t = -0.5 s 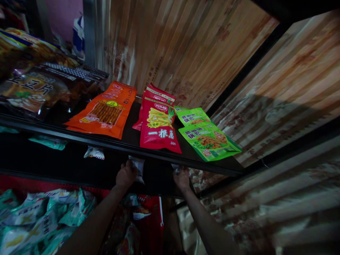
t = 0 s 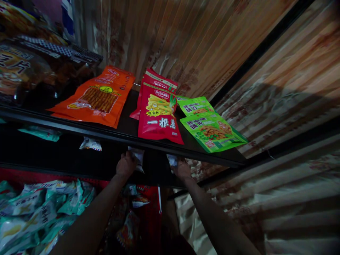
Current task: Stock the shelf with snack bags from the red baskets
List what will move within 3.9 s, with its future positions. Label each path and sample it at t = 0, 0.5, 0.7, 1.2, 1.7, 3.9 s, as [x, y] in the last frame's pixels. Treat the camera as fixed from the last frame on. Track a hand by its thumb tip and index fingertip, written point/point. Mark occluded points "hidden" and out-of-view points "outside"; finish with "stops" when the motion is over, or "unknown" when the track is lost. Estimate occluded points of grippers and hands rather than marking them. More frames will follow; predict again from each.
white snack packet with barcode: [137, 159] [127, 155] [121, 154] stops
white and orange snack packet with striped ends: [172, 161] [141, 158] [137, 158] [140, 160] stops
white and orange snack packet with striped ends: hidden hidden hidden hidden [157, 156] [167, 160]
left hand: [135, 159]/[132, 157] [124, 154]/[120, 154] [118, 153]/[114, 153] stops
right hand: [173, 166]/[177, 158] [142, 168]/[145, 155] [144, 158]/[145, 151] [157, 156]/[155, 150] [157, 169]/[155, 164] [173, 201]/[165, 198]

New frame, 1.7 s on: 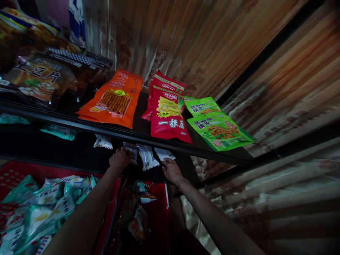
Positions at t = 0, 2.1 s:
white and orange snack packet with striped ends: [164, 154] [175, 158]
right hand: [164, 167]/[162, 162] [182, 196]/[174, 193]

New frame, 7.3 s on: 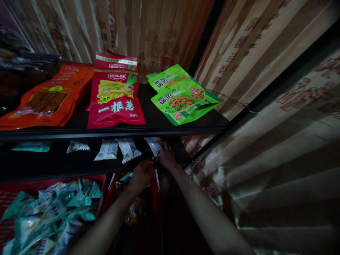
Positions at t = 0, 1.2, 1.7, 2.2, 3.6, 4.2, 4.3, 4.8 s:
left hand: [150, 168]/[155, 165] [154, 153]/[155, 145] unknown
right hand: [155, 158]/[158, 143] [161, 142]/[159, 142] [158, 144]/[158, 147] [155, 151]/[157, 150] [164, 145]/[167, 145] [158, 163]/[158, 161] [156, 165]/[157, 163] [158, 156]/[157, 155]

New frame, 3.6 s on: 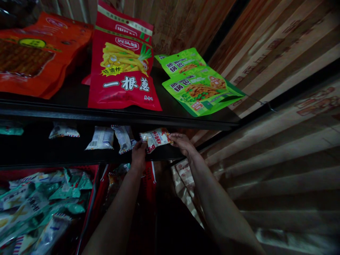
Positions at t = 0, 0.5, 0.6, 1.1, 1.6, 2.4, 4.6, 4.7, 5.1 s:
right hand: [166, 137]/[170, 137] [159, 155]/[159, 153] [157, 157]/[157, 155] [161, 148]/[158, 147] [160, 146]/[159, 144] [163, 144]/[164, 141] unknown

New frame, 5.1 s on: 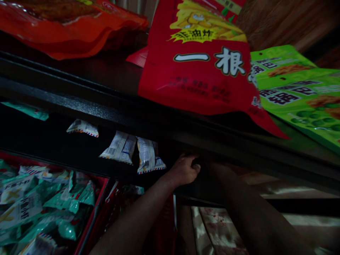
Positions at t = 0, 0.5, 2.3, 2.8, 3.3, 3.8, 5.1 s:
white and orange snack packet with striped ends: [149, 155] [145, 148] [157, 171] [167, 187] [171, 193] [178, 217] outside
left hand: [199, 166]/[203, 158] [165, 146]/[169, 146] [150, 196]/[162, 181] [158, 190]/[159, 173] [152, 185]/[148, 187] unknown

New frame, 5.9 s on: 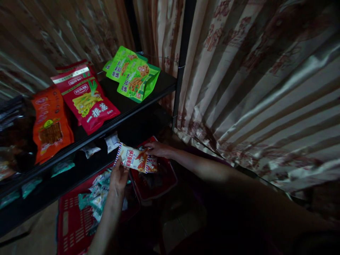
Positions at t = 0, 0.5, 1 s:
white and orange snack packet with striped ends: [133, 158] [131, 154] [127, 148]
left hand: [123, 157]/[124, 153] [119, 156]/[120, 151] [116, 154]/[120, 152]

